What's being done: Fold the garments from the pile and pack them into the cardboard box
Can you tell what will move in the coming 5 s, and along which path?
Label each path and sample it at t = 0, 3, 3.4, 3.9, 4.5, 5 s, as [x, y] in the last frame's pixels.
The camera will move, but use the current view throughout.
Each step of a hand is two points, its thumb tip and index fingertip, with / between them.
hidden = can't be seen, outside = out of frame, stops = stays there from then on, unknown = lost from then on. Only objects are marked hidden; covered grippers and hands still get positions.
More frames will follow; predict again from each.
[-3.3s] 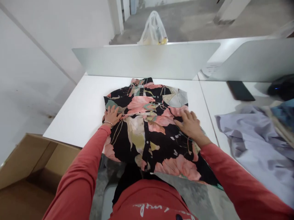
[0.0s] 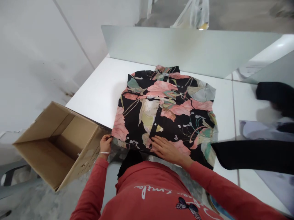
black floral shirt: [163, 113] [173, 94] [168, 95] [166, 100] [169, 99] [170, 97]
left hand: [113, 138]/[109, 137] [123, 83]/[126, 82] [139, 75]/[138, 73] [149, 79]/[147, 73] [144, 78]/[140, 80] [150, 77]/[150, 74]
right hand: [155, 151]/[151, 143] [255, 100]/[248, 105] [211, 87]/[210, 89] [189, 87]/[195, 81] [206, 86]/[207, 88] [204, 82]/[206, 79]

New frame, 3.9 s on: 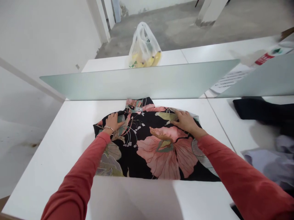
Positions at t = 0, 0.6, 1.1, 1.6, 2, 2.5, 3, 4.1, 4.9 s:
black floral shirt: [152, 142] [154, 142] [154, 140] [149, 143] [151, 140] [153, 136] [152, 139] [118, 149] [123, 150]
left hand: [123, 122]/[119, 115] [117, 125]/[113, 127] [123, 124]/[122, 118] [131, 120]/[131, 120] [132, 118]/[131, 112] [162, 155]/[161, 143] [197, 172]/[193, 162] [137, 167]/[136, 156] [102, 165]/[103, 155]
right hand: [171, 121]/[173, 112] [188, 119]/[189, 119] [183, 115]/[184, 110] [147, 114]/[145, 113] [159, 111]/[161, 104] [200, 137]/[211, 134] [196, 134]/[198, 135] [114, 117]/[115, 114] [135, 120]/[137, 117]

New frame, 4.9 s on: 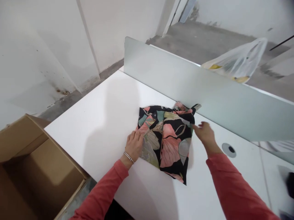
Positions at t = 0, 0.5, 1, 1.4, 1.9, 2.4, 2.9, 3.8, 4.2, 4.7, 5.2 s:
black floral shirt: [164, 141] [161, 140] [159, 140] [161, 139] [162, 139] [161, 137] [162, 137] [160, 135] [160, 134] [164, 137] [160, 138]
left hand: [139, 141]/[144, 134] [129, 146]/[132, 145] [128, 144]/[129, 139] [134, 147]/[130, 140] [128, 145]/[130, 143] [126, 144]/[126, 139] [169, 160]/[162, 152] [164, 161]/[164, 153] [182, 169]/[179, 156] [163, 150]/[165, 149] [141, 144]/[134, 140]
right hand: [190, 122]/[193, 120] [155, 121]/[152, 119] [142, 110]/[140, 110] [142, 110]/[140, 111] [146, 108]/[143, 108] [143, 107]/[143, 103] [176, 114]/[173, 113] [167, 115]/[169, 111] [178, 122]/[182, 121] [181, 111]/[180, 109] [150, 106]/[150, 105]

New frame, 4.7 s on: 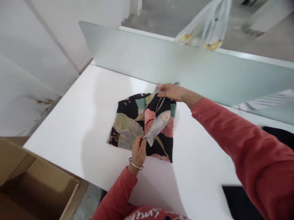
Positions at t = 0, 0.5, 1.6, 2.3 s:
left hand: [145, 138]/[147, 137] [123, 139]/[118, 135] [116, 142]/[113, 139] [108, 143]/[105, 138]
right hand: [157, 96]/[157, 94] [128, 98]/[129, 97] [122, 120]/[126, 118] [137, 112]/[135, 108]

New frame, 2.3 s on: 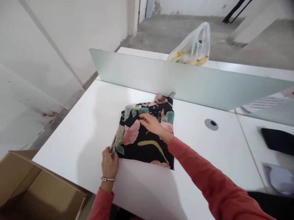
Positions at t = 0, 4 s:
black floral shirt: [147, 134] [74, 193]
left hand: [115, 152]/[111, 147] [55, 194]/[59, 191]
right hand: [140, 120]/[139, 117] [65, 173]/[64, 171]

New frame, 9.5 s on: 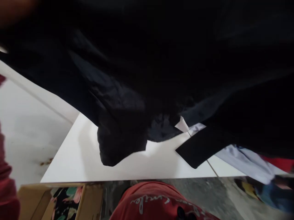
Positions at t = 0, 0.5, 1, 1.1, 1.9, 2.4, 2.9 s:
black jacket: hidden hidden [114, 111] [114, 119] [111, 116] [100, 116] [100, 114]

